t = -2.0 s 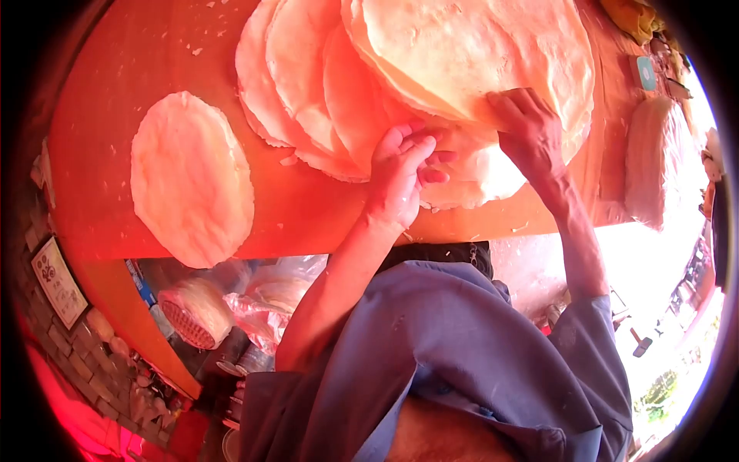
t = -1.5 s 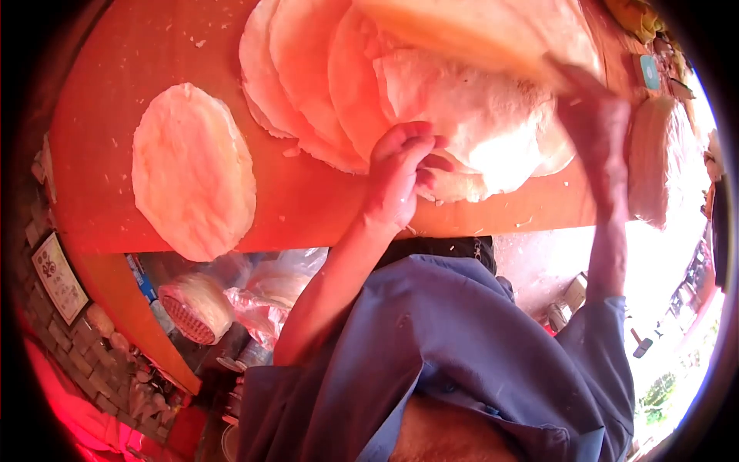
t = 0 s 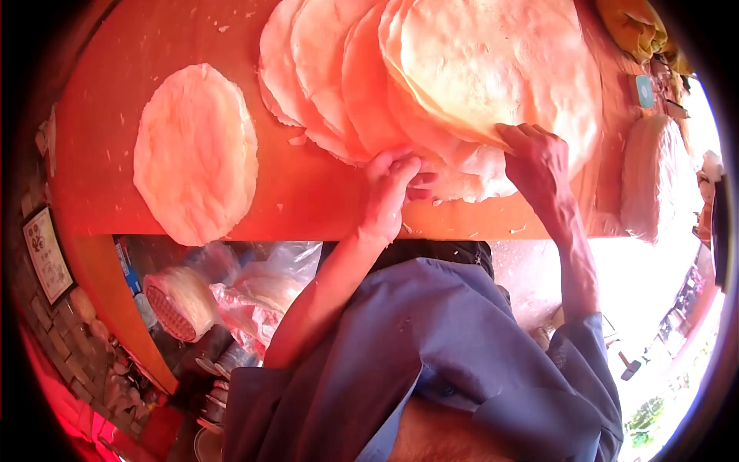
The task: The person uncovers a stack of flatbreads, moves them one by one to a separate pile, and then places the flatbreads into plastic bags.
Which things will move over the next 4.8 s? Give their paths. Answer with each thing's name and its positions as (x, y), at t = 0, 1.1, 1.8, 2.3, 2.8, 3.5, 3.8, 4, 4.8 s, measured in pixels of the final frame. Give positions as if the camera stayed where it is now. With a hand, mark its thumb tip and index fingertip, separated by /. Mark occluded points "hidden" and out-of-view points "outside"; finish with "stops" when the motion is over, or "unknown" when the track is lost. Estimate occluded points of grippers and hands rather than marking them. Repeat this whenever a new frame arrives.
stack of round flatbreads: (491, 64) (465, 90) (441, 94) (454, 34) (404, 92) (396, 102) (397, 92) (294, 107) (185, 173)
left hand: (417, 159)/(418, 151) (432, 160)/(425, 151) (360, 120)/(370, 103) (245, 94)/(280, 70) (299, 117)/(302, 98) (310, 143)/(303, 126) (307, 137)/(297, 123) (199, 166)/(192, 145) (152, 234)/(154, 220)
right hand: (520, 141)/(508, 129) (457, 196)/(452, 178) (502, 193)/(519, 161) unknown

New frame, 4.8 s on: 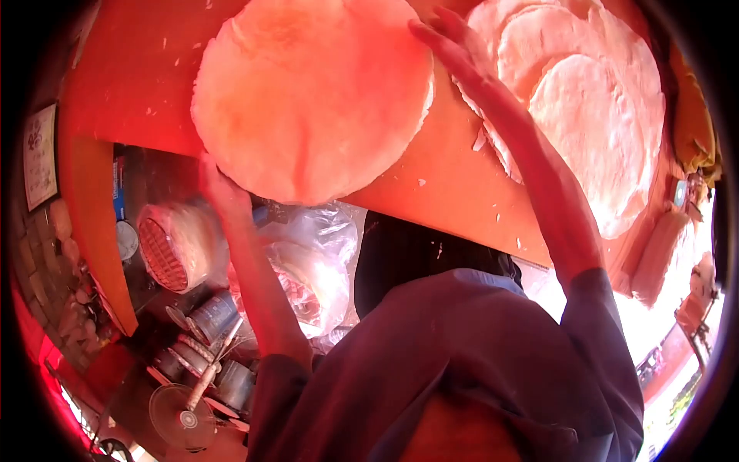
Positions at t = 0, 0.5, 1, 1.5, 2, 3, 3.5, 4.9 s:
stack of round flatbreads: (312, 92) (324, 79) stops
stack of round flatbreads: (583, 133) (583, 133) (583, 133) (674, 170) (596, 148) (610, 142) (573, 137) (566, 151)
left hand: (210, 154)/(215, 137) (219, 152)/(220, 138) (353, 220)/(352, 213) (562, 229)/(558, 218) (584, 193)/(585, 190) (575, 186)/(572, 173) (545, 172)/(550, 163) (545, 169)/(547, 148)
right hand: (418, 32)/(437, 19) (464, 39)/(480, 15) (576, 236)/(588, 210) (684, 228)/(687, 223) (599, 243)/(610, 217) (666, 203)/(666, 198) (624, 227)/(641, 208) (615, 209)/(609, 204)

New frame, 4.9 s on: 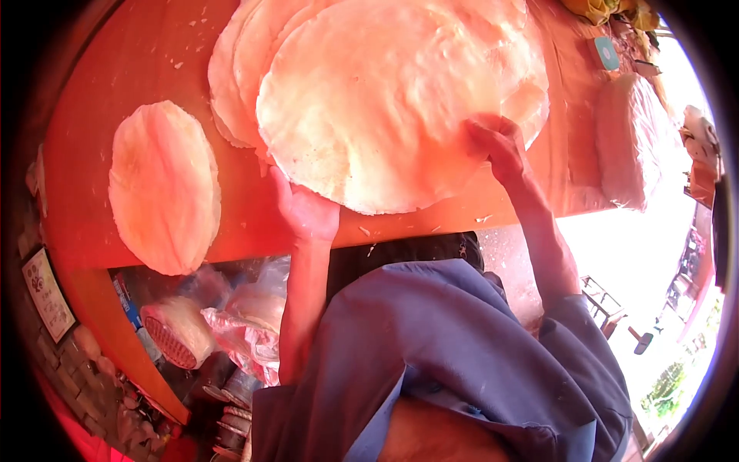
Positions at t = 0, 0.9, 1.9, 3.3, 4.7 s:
stack of round flatbreads: (381, 104) (365, 94) (346, 55) (350, 58) (375, 75)
left hand: (275, 166)/(296, 135) (293, 151)/(293, 136) (288, 128)/(287, 124) (322, 160)/(349, 150) (319, 156)/(336, 137)
right hand: (472, 124)/(467, 123) (470, 68)/(481, 86) (439, 14)/(434, 12) (446, 26)/(439, 26) (477, 64)/(467, 62)

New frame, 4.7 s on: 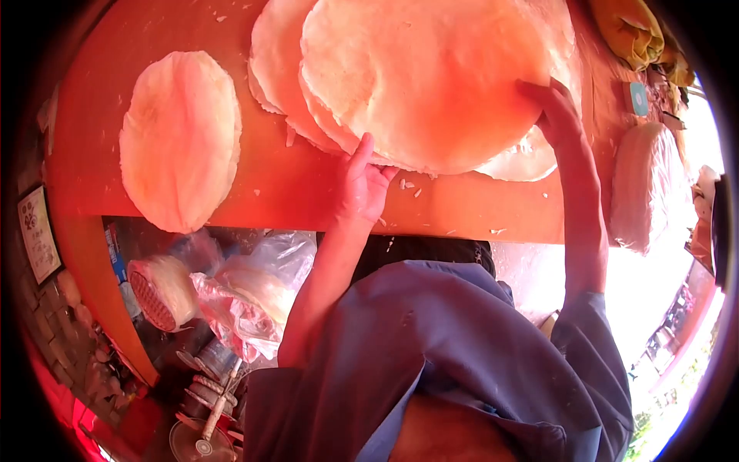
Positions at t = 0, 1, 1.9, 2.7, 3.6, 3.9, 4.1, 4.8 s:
stack of round flatbreads: (425, 69) (426, 50) outside outside outside outside (485, 1) (481, 31)
left hand: (358, 134)/(376, 120) (404, 141)/(404, 121) (326, 154)/(320, 143) (444, 45)/(449, 40) (453, 26)/(457, 23) (448, 39)/(454, 37) (458, 34)/(465, 31) (437, 99)/(442, 95)
right hand: (527, 82)/(516, 78) (434, 137)/(427, 110) (480, 47)/(464, 29) (512, 37)/(502, 28) (492, 39)/(490, 16) (509, 34)/(500, 25) (496, 48)/(497, 26) (511, 89)/(497, 71)

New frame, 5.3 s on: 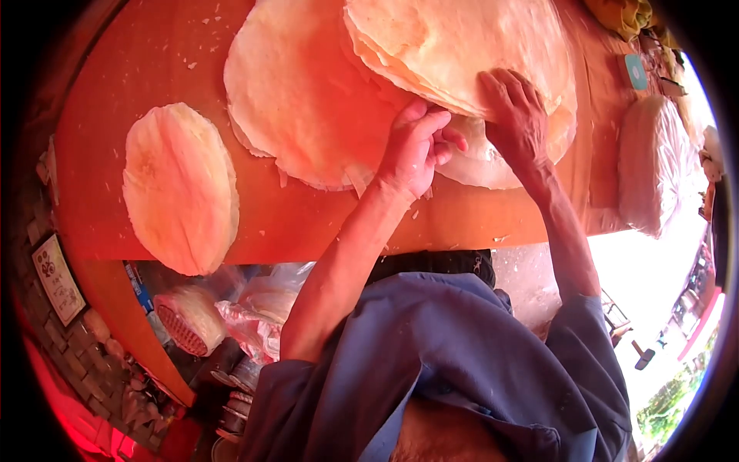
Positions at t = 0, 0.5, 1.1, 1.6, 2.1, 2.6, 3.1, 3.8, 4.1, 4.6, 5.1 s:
stack of round flatbreads: (456, 46) (452, 60) (454, 48) (439, 60) (476, 41) (469, 51) (431, 85) (368, 120) (373, 117) (384, 122) (389, 122)
left hand: (445, 116)/(450, 102) (415, 137)/(419, 127) (431, 119)/(437, 107) (423, 160)/(420, 139) (448, 147)/(448, 132) (457, 138)/(457, 115) (399, 171)/(400, 124) (229, 177)/(243, 150) (274, 159)/(271, 142) (282, 158)/(276, 136) (293, 162)/(284, 136)
right hand: (490, 103)/(485, 77) (491, 115)/(476, 100) (502, 98)/(490, 77) (478, 126)/(470, 123) (531, 110)/(513, 93) (491, 125)/(487, 99) (448, 190)/(443, 178) (483, 15)/(460, 6) (455, 47)/(453, 37) (515, 158)/(505, 165) (496, 157)/(498, 163)

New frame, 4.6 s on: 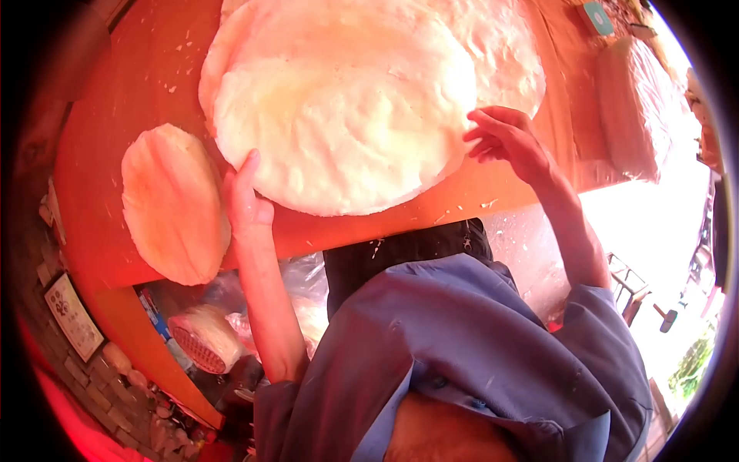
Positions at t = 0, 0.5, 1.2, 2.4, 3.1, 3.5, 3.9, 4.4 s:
stack of round flatbreads: (344, 104) (351, 105) (345, 111) (329, 144) (177, 182) (148, 227) (164, 227) (169, 209)
left hand: (256, 153)/(251, 136) (268, 157)/(259, 135) (234, 156)/(253, 133) (263, 202)/(249, 180) (155, 231)/(158, 213) (150, 282)/(148, 270) (151, 292)/(156, 278) (155, 277)/(159, 263)
right hand: (478, 112)/(472, 123) (458, 115)/(464, 123) (436, 66)/(420, 60) (464, 136)/(426, 131) (133, 41)/outside (154, 180)/(161, 172) (164, 157)/(179, 118) (172, 144)/(180, 116)

